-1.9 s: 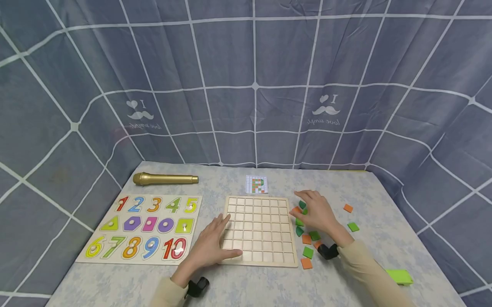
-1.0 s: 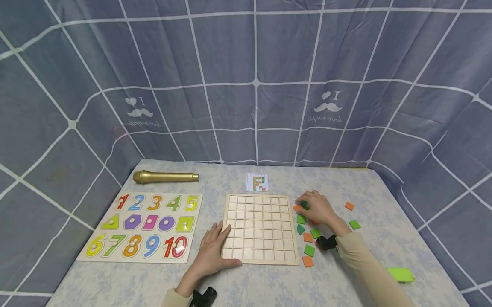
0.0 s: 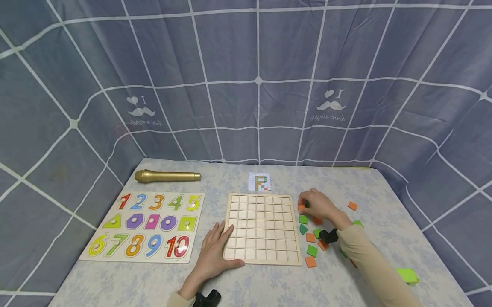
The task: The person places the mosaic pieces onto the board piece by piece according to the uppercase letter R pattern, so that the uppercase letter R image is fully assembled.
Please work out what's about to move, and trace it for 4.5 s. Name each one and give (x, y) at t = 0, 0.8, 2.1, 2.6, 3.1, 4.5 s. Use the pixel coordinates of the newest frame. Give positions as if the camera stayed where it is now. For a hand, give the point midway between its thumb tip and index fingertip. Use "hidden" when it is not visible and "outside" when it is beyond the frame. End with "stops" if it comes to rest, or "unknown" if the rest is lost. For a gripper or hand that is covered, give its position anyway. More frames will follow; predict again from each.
orange square mosaic tile: (301, 208) (272, 203) (251, 206) stops
right hand: (298, 211) (267, 204) (248, 205) (249, 206) (251, 205) (304, 205)

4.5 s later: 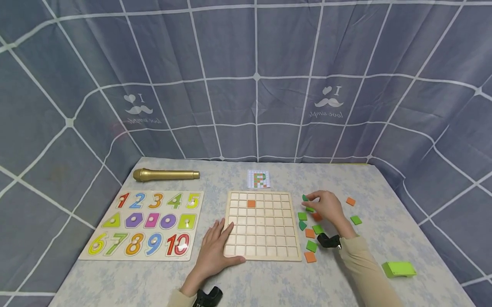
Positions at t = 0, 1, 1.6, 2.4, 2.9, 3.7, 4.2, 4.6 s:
green square mosaic tile: (310, 208) (309, 206) (310, 206) (268, 206) (250, 209) stops
right hand: (303, 201) (307, 209) (308, 209) (268, 209) (249, 210) (250, 212) (250, 213) (261, 206)

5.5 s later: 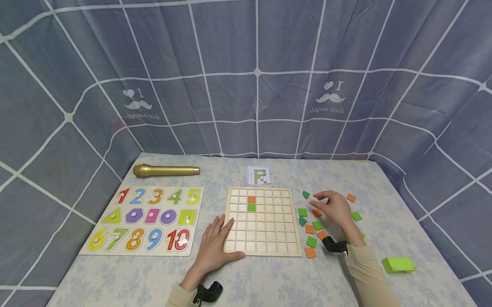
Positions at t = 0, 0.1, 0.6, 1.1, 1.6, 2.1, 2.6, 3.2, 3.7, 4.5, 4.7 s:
orange square mosaic tile: (317, 212) (317, 212) (316, 212) (316, 212) (317, 210) (300, 207) (259, 211) (250, 215) stops
right hand: (310, 200) (311, 201) (312, 208) (316, 214) (314, 213) (298, 211) (256, 214) (248, 215) (249, 216) (256, 212) (270, 206)

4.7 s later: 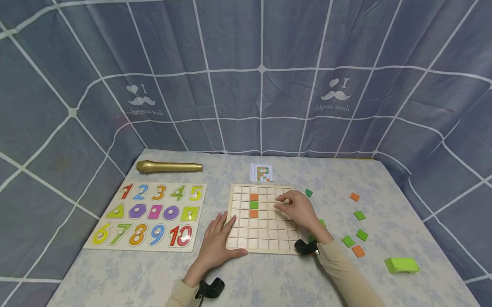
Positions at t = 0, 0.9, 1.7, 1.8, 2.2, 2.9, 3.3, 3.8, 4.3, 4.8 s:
green square mosaic tile: (305, 210) (306, 210) (305, 209) (306, 209) (307, 210) (266, 215) (254, 220) stops
right hand: (273, 204) (300, 206) (301, 211) (302, 211) (304, 211) (264, 217) (252, 221) stops

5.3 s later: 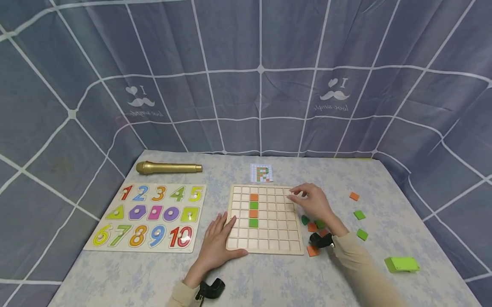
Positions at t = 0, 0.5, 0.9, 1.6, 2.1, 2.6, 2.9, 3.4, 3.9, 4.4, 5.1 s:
orange square mosaic tile: (354, 196) (354, 196) (354, 196) (354, 196) (344, 193) (285, 211) (263, 223) (252, 232) stops
right hand: (287, 196) (335, 178) (347, 186) (352, 198) (340, 196) (282, 213) (260, 226) (250, 233) (250, 233) (251, 235) (289, 218)

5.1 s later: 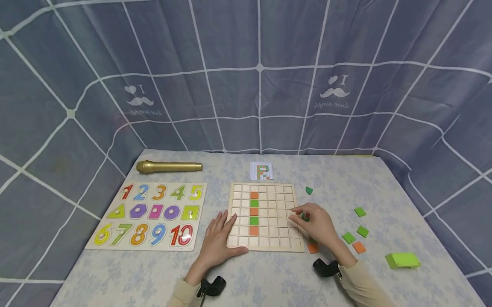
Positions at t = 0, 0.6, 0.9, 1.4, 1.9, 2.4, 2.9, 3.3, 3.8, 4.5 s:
green square mosaic tile: (320, 222) (320, 222) (320, 221) (321, 220) (323, 221) (283, 226) (253, 235) (253, 240) stops
right hand: (289, 216) (315, 216) (316, 221) (316, 223) (318, 224) (281, 229) (250, 239) (250, 243) (251, 244) (260, 238)

